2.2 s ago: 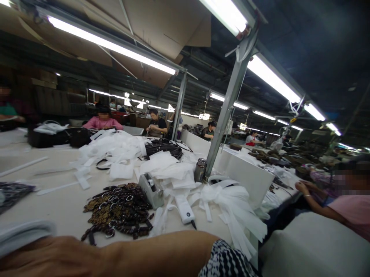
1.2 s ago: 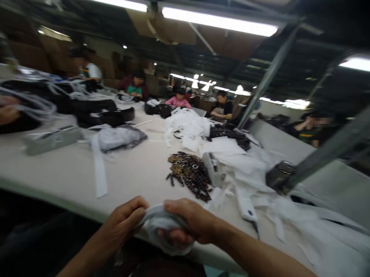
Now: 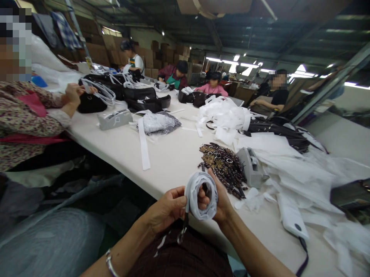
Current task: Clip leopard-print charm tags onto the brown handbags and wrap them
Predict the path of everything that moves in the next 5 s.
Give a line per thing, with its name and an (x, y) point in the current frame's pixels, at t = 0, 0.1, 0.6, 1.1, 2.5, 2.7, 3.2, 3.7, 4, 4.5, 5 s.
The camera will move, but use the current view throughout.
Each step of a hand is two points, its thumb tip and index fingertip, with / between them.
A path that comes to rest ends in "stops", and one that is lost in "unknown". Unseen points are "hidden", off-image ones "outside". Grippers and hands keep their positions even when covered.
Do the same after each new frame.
coiled white-wrapped bag strap: (201, 196) (199, 195) (196, 193) (178, 172) (180, 175) (180, 175) (181, 174) (178, 173) (163, 165) (156, 165) (159, 168)
small white wrapping strip: hidden hidden hidden hidden (247, 200) (251, 199) (238, 188) (220, 173) (196, 177) (186, 171) (183, 175)
left hand: (190, 197)/(198, 191) (189, 195)/(197, 189) (190, 200)/(193, 201) (178, 183)/(179, 182) (179, 184)/(180, 181) (178, 184)/(180, 181) (178, 184)/(179, 181) (177, 180)/(177, 179) (160, 170)/(161, 172) (151, 170)/(153, 171) (154, 173)/(156, 174)
right hand: (208, 170)/(201, 188) (206, 171)/(198, 187) (197, 171)/(195, 184) (183, 177)/(182, 177) (260, 195)/(256, 198) (273, 197)/(269, 200) (241, 205)/(235, 203) (234, 180)/(227, 176) (206, 195)/(205, 194) (193, 175)/(189, 177) (183, 174)/(183, 180)

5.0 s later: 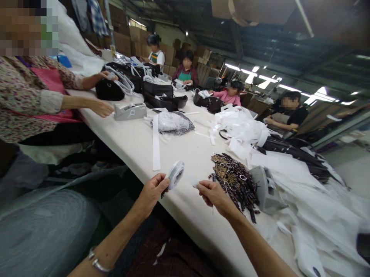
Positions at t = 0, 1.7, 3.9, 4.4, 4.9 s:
coiled white-wrapped bag strap: (175, 175) (186, 179) hidden hidden (190, 177)
small white wrapping strip: (197, 186) (184, 185) hidden hidden hidden
left hand: (170, 179)/(171, 181) (181, 177)/(181, 178) unknown
right hand: (197, 185)/(196, 191) (187, 183)/(188, 187) unknown

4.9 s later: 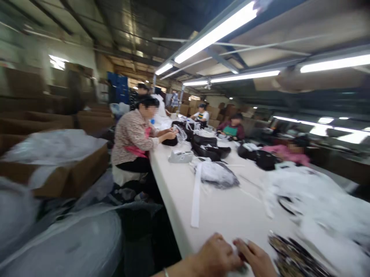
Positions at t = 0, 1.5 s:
left hand: (234, 267)/(239, 266) (227, 243)/(231, 236)

